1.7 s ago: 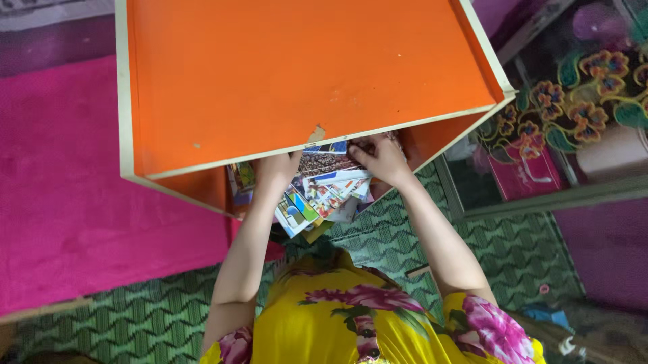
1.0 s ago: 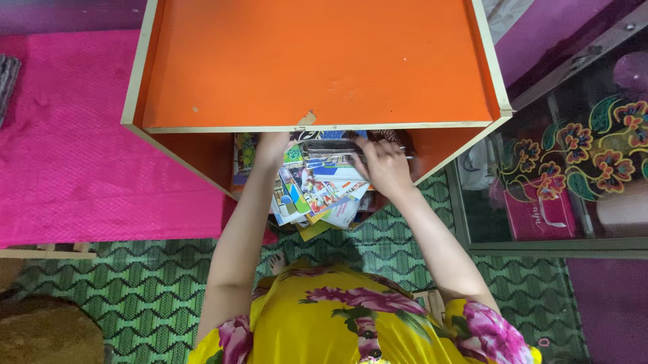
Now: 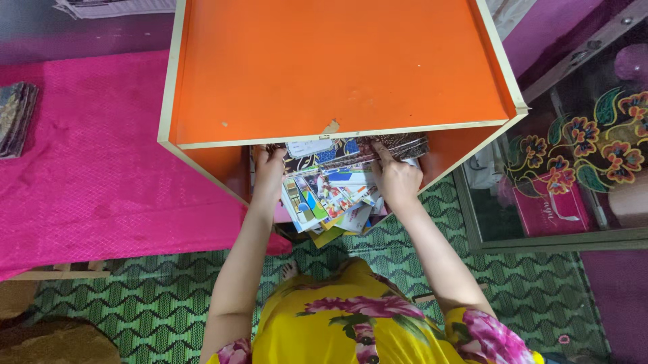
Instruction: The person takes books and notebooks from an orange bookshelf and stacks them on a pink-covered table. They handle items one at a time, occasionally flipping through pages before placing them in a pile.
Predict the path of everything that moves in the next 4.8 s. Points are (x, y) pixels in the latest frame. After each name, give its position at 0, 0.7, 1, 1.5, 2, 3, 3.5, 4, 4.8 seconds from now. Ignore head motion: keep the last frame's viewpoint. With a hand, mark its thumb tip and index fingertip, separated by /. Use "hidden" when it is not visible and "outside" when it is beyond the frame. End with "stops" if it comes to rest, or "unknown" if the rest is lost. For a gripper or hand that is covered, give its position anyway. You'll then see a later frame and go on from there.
bunch of notebooks with blue floral batik cover: (328, 152) (319, 154) (323, 154) (347, 156) (343, 159) (330, 180) (332, 192) (335, 212) (288, 278)
left hand: (283, 152)/(274, 141) (278, 167)/(274, 159) (283, 165)/(278, 154) (313, 159)/(311, 149) (317, 162)/(302, 141) (294, 184)/(303, 182) (297, 214)/(302, 196) (297, 224)/(297, 213) (273, 289)/(262, 275)
right hand: (375, 163)/(378, 146) (389, 135)/(402, 125) (406, 139)/(417, 133) (406, 158)/(420, 147) (364, 171)/(402, 135) (358, 207)/(386, 161) (348, 209)/(359, 189) (358, 224)/(364, 199) (314, 270)/(308, 241)

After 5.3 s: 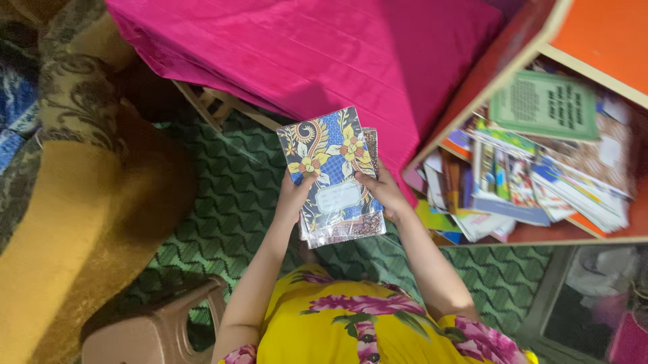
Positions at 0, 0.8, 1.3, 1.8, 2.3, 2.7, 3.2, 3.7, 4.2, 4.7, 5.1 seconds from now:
bunch of notebooks with blue floral batik cover: (330, 174) (273, 119) (280, 42) (289, 24) (301, 30) (301, 33) (297, 35) (301, 43) (311, 30) (279, 3) outside
left hand: (315, 174)/(308, 160) (242, 111)/(235, 99) (237, 15)/(233, 0) outside outside outside outside (258, 4)/outside outside outside outside
right hand: (356, 173)/(362, 155) (283, 104)/(293, 89) (281, 22)/(291, 4) outside (290, 12)/(293, 7) (288, 7)/outside (284, 17)/(289, 12) (286, 21)/(289, 18) (292, 19)/(293, 17) outside outside

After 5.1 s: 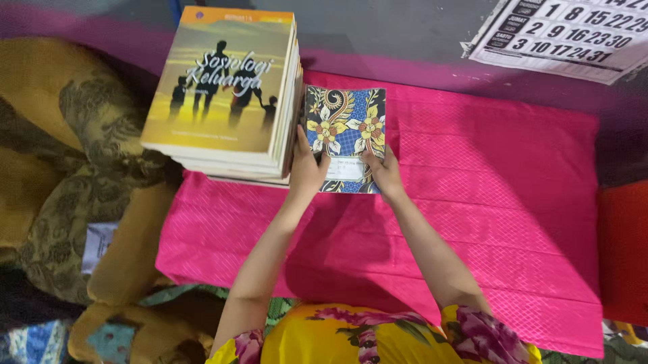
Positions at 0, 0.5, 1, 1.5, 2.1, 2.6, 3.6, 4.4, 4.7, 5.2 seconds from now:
bunch of notebooks with blue floral batik cover: (344, 139) (339, 139) (342, 141) (340, 141) (337, 140) (325, 127) stops
left hand: (328, 151)/(296, 124) (347, 173)/(335, 137) (331, 186)/(334, 142) (321, 180)/(331, 145) (322, 183)/(332, 151) (373, 208)/(380, 195) outside outside outside outside
right hand: (366, 150)/(367, 146) (357, 148)/(364, 141) (362, 154)/(376, 135) (361, 161)/(372, 139) (357, 168)/(370, 149) (433, 213)/(439, 203) outside outside outside outside

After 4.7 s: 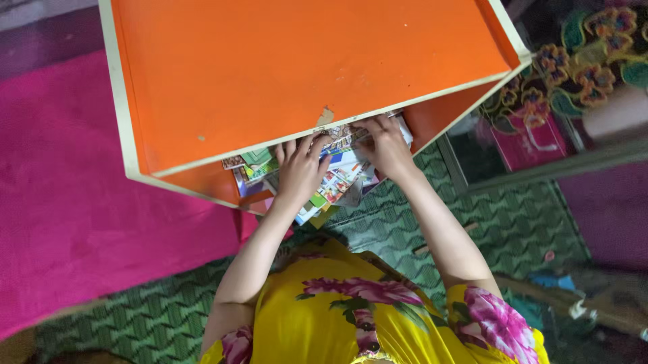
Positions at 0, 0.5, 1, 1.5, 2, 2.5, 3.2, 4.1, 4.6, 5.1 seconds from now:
bunch of notebooks with tan batik cover: (342, 136) (334, 117) (331, 126) (329, 135) (330, 166) (315, 157) (283, 231) (156, 349) (58, 343) outside
left hand: (330, 157)/(325, 138) (304, 147)/(307, 127) (300, 145)/(298, 135) (306, 157)/(298, 147) (294, 189)/(287, 172) (309, 200)/(301, 183) (267, 219)/(259, 204) (169, 316)/(153, 303) (84, 313)/(74, 302) outside
right hand: (361, 147)/(358, 124) (348, 123)/(346, 113) (353, 116)/(349, 106) (357, 162)/(354, 150) (357, 141)/(366, 108) (339, 148)/(341, 133) (311, 199)/(303, 169) (198, 279)/(185, 257) (119, 267)/(110, 242) (3, 209)/outside

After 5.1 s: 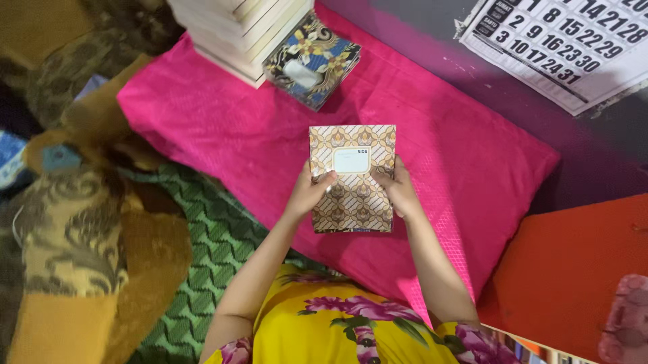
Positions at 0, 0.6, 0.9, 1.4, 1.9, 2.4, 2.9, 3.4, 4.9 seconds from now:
bunch of notebooks with tan batik cover: (352, 178) (364, 154) (367, 166) (364, 165) (360, 161) (359, 139) (334, 90) (327, 96) (323, 90)
left hand: (333, 173)/(327, 156) (319, 120)/(322, 104) (324, 127)/(327, 118) (332, 136)/(336, 124) (330, 142)/(334, 133) (318, 132)/(319, 116) (292, 69)/(277, 33) (288, 99)/(296, 60) (289, 98)/(299, 59)
right hand: (374, 172)/(379, 156) (359, 139)/(370, 129) (361, 151)/(372, 144) (359, 155)/(367, 150) (357, 154)/(361, 147) (352, 140)/(360, 132) (329, 74)/(336, 70) (326, 79)/(346, 80) (323, 115)/(340, 107)

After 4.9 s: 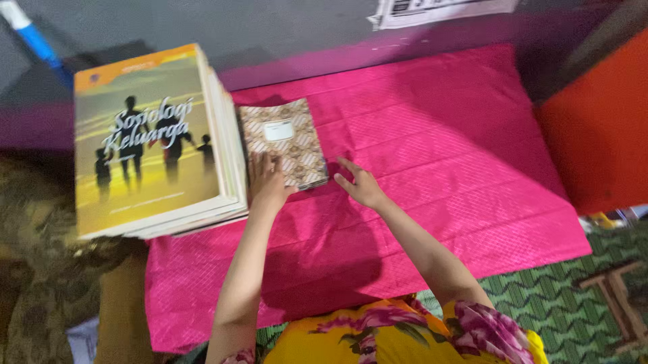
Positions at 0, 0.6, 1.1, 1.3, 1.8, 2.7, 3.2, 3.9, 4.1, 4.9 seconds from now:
bunch of notebooks with tan batik cover: (285, 147) (243, 142) stops
left hand: (297, 188)/(277, 151) (447, 225)/(448, 206) outside outside outside (610, 122)/(599, 125) (595, 103)/(582, 101) (632, 132)/(599, 125) (635, 96)/(623, 90) (627, 100)/(604, 94)
right hand: (338, 177)/(341, 158) (507, 219)/(507, 208) outside outside outside (647, 91)/(645, 78) (636, 91)/(627, 91) outside outside outside

